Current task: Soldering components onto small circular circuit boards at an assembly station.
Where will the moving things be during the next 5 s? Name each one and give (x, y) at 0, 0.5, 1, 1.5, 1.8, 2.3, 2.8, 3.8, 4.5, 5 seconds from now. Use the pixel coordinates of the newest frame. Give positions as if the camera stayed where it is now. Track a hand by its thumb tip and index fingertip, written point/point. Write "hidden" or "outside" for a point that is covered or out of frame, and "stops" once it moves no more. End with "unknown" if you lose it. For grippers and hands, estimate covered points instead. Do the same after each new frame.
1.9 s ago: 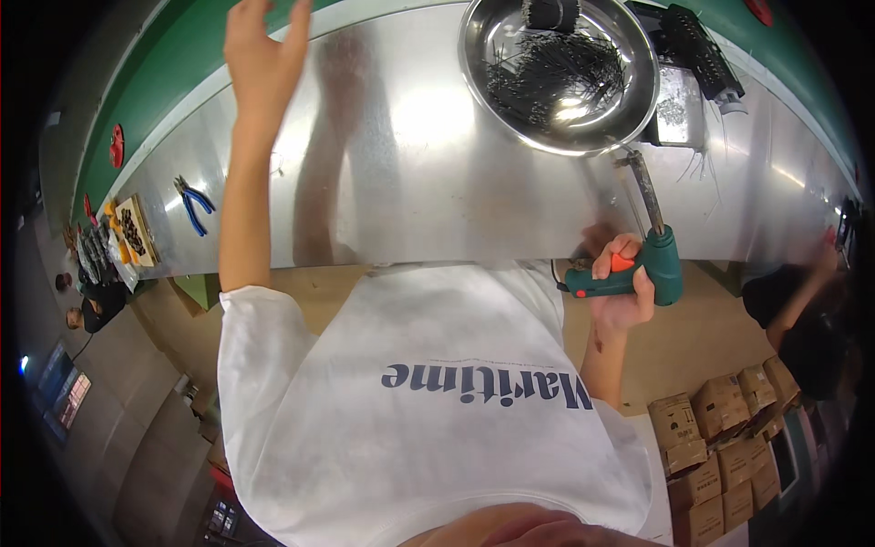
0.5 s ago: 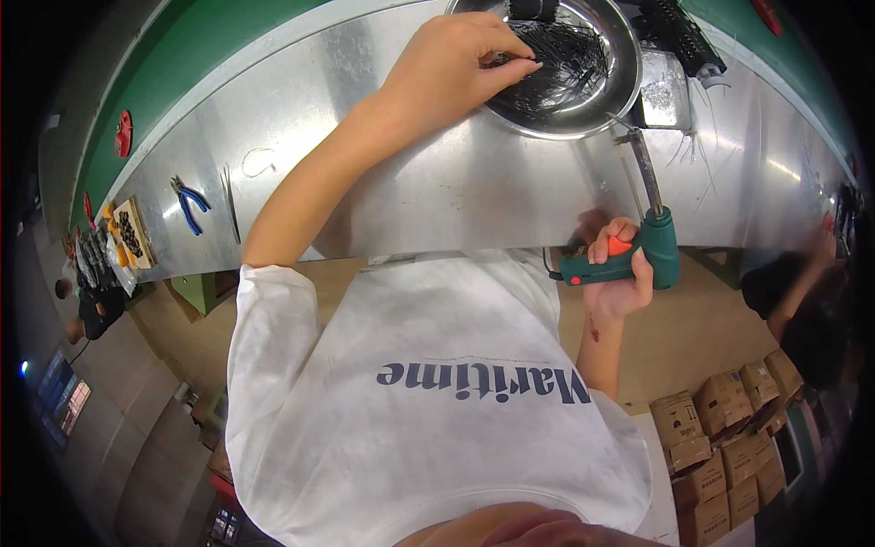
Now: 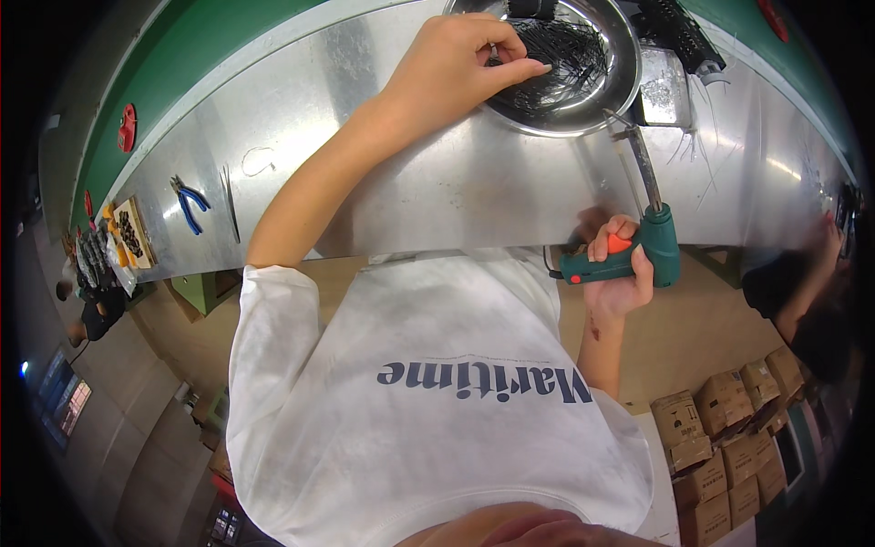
green soldering gun: (656, 243) (656, 244) (598, 180) (625, 184) (632, 195) (619, 189) (614, 206) (537, 167) (546, 160) (536, 156)
red disc with circuit board: (127, 126) (127, 126) (127, 126) (127, 126) (149, 94) (281, 69) (425, 171) stops
left hand: (533, 67)/(517, 63) (534, 70)/(517, 64) (507, 218)/(495, 211) (324, 107)/(315, 103) (150, 95)/(135, 119) (302, 64)/(302, 20) (370, 219)/(367, 204) (456, 217)/(459, 202) (464, 223)/(462, 211) (465, 221)/(465, 207)
right hand: (641, 252)/(623, 231) (640, 252)/(621, 233) (530, 210)/(547, 167) (557, 205)/(584, 166) (565, 210)/(592, 174) (549, 212)/(574, 169) (545, 231)/(567, 195) (480, 207)/(487, 170) (486, 205)/(494, 164) (480, 200)/(485, 165)

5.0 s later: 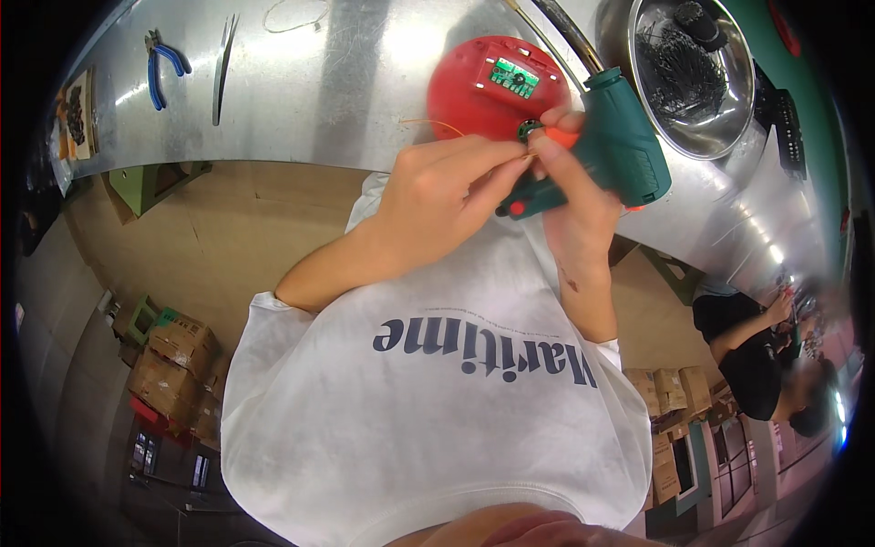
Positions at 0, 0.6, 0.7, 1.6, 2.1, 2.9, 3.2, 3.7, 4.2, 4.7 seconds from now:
green soldering gun: (622, 137) (647, 223) (647, 226) (631, 235) (634, 228) (630, 237) (649, 239) (654, 251) stops
left hand: (512, 166)/(520, 152) (494, 105)/(493, 99) (495, 105)/(494, 99) (483, 95)/(481, 95) (485, 96)/(480, 95) (482, 98)/(477, 94) (479, 96)/(477, 93) (473, 94)/(474, 91) (477, 98)/(465, 91) (492, 104)/(462, 64)
right hand: (544, 152)/(562, 119) (598, 214)/(600, 192) (599, 222)/(600, 201) (578, 232)/(587, 216) (589, 222)/(589, 208) (576, 231)/(586, 216) (612, 244)/(608, 217) (624, 253)/(624, 221) (632, 255)/(626, 228) (631, 253)/(628, 222)

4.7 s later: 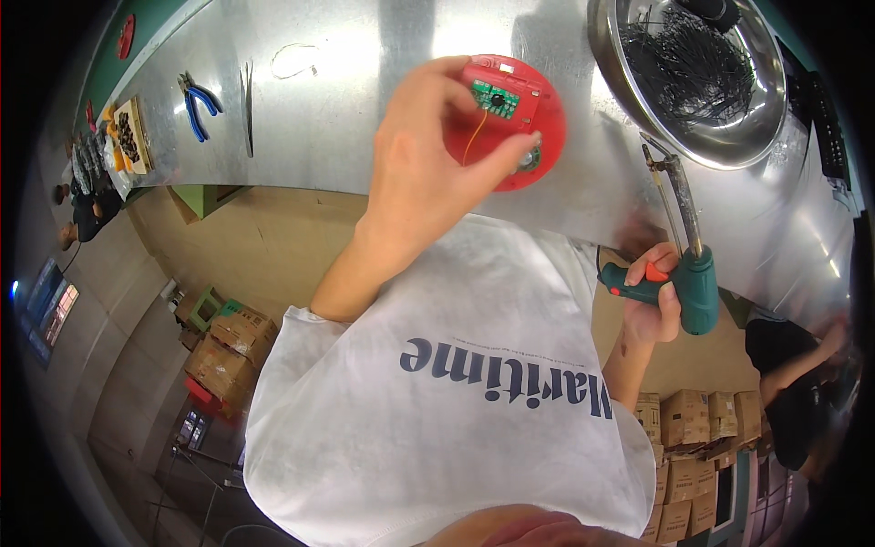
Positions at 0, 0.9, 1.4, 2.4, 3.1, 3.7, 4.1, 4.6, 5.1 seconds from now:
green soldering gun: (693, 287) (699, 286) (702, 285) (702, 217) (714, 237) (706, 245) (695, 227) (668, 219) (628, 176)
red disc with circuit board: (126, 36) (126, 36) (126, 36) (126, 36) outside hidden (463, 123) (488, 132) (488, 132)
left hand: (511, 136)/(473, 98) (677, 95)/(687, 80) (688, 93)/(680, 80) (579, 213)/(579, 200) outside/(159, 14) outside (453, 118)/(500, 62) (487, 146)/(464, 153) (498, 192)/(504, 172)
right hand: (667, 289)/(667, 253) (682, 286)/(673, 263) (686, 285)/(676, 259) (620, 200)/(661, 164) (643, 219)/(678, 199) (638, 225)/(676, 211) (609, 224)/(649, 189) (584, 226)/(627, 183) (538, 199)/(565, 156)

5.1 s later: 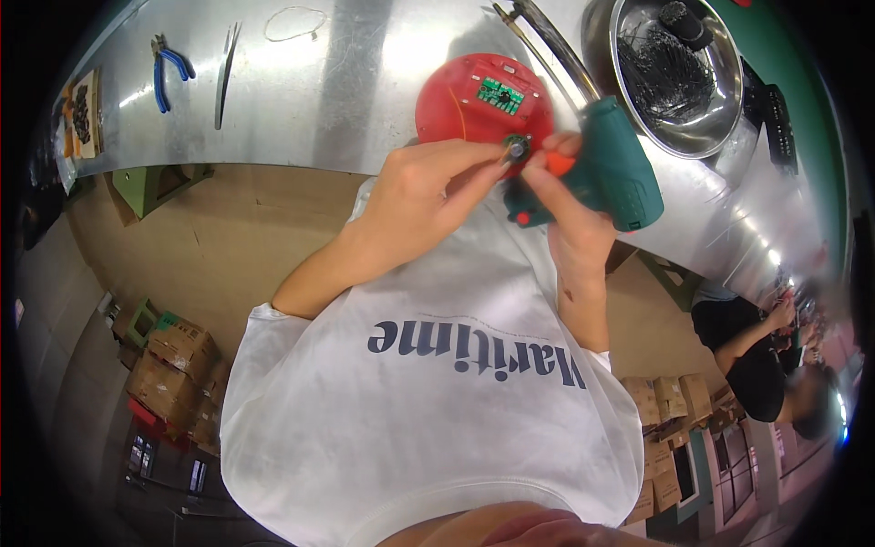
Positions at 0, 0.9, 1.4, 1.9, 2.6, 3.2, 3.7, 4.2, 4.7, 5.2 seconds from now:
green soldering gun: (615, 161) (603, 140) (599, 136) (625, 178) (628, 244) (624, 253) (644, 244) (659, 253) (663, 254) (683, 270)
red disc with circuit board: (484, 116) (484, 116) (484, 116) (492, 119) (494, 118) (494, 118) (494, 116) (492, 117) (494, 114) outside
left hand: (494, 172)/(501, 153) (499, 175)/(504, 166) (491, 172)/(500, 157) (473, 125)/(475, 119) (483, 124)/(480, 121) (482, 121)/(480, 118) (481, 121)/(479, 118) (479, 119)/(474, 119) (475, 112)/(484, 70) outside
right hand: (530, 180)/(559, 141) (533, 160)/(549, 128) (532, 156)/(542, 127) (575, 179)/(573, 163) (586, 239)/(586, 219) (569, 252)/(579, 239) (612, 260)/(605, 218) (637, 263)/(627, 229) (645, 265)/(633, 232) (668, 275)/(661, 244)

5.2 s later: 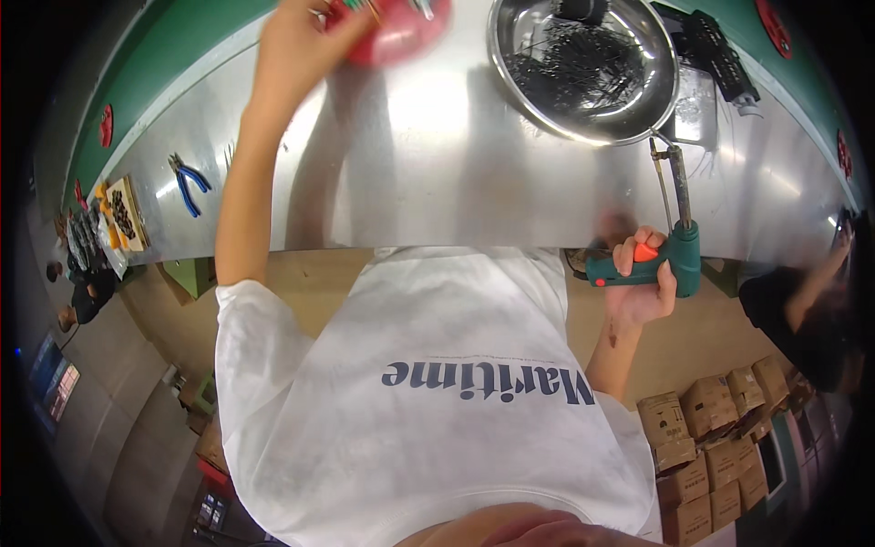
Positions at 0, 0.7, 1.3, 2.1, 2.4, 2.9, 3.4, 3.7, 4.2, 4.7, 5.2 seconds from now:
green soldering gun: (681, 257) (677, 253) (678, 252) (630, 187) (644, 190) (686, 203) (648, 200) (648, 222) (647, 213) (632, 205) (636, 217)
red disc with circuit board: (390, 19) hidden hidden outside stops
red disc with circuit board: (107, 124) (107, 124) (107, 124) (107, 124) (107, 124) (127, 97) (437, 135) (473, 149) (485, 152) stops
left hand: (366, 15)/(339, 1) (571, 87)/(563, 79) (581, 78)/(581, 53) (465, 184)/(458, 166) (156, 87)/(151, 92) (128, 103)/(114, 122) (407, 144)/(422, 94) (432, 211)/(449, 181) (462, 222)/(463, 218) (477, 204)/(486, 197) (484, 199)/(491, 195)
right hand: (666, 267)/(650, 238) (666, 263)/(651, 236) (666, 260)/(649, 234) (555, 198)/(583, 161) (575, 203)/(599, 167) (617, 213)/(648, 183) (569, 221)/(601, 182) (570, 248)/(600, 207) (575, 243)/(595, 198) (555, 239)/(574, 193) (558, 250)/(579, 209)

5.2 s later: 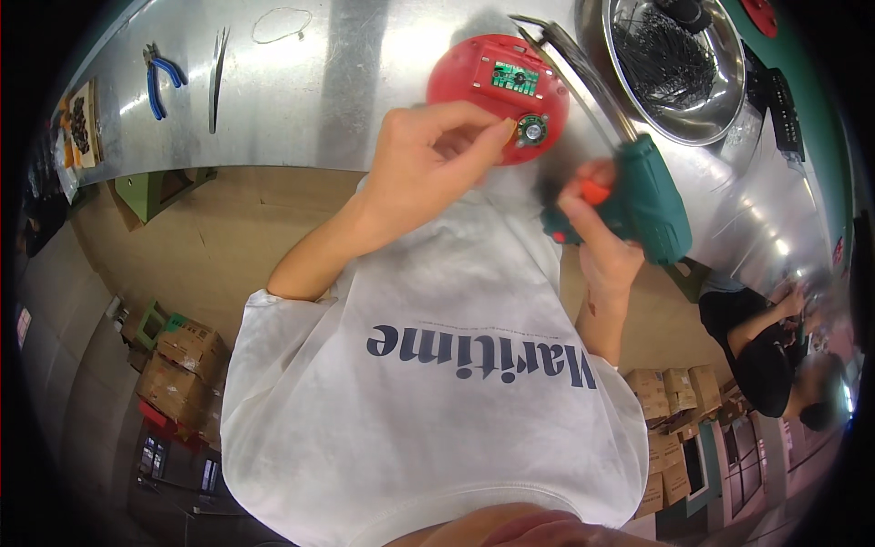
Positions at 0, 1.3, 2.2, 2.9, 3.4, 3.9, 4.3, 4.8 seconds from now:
green soldering gun: (649, 197) (639, 233) (606, 140) (545, 130) (547, 121) (558, 113) (547, 105) (548, 112)
left hand: (502, 137)/(508, 135) (488, 99)/(482, 108) (495, 151)/(502, 142) (467, 156)/(474, 147) (467, 152)/(477, 140) (462, 142)/(469, 132) stops
right hand: (563, 207)/(595, 173) (570, 237)/(592, 218) (523, 149)/(551, 116) (488, 147)/(508, 113) (492, 140)/(510, 103) (500, 126)/(516, 101) (494, 121)/(500, 102) (494, 125)/(506, 99)

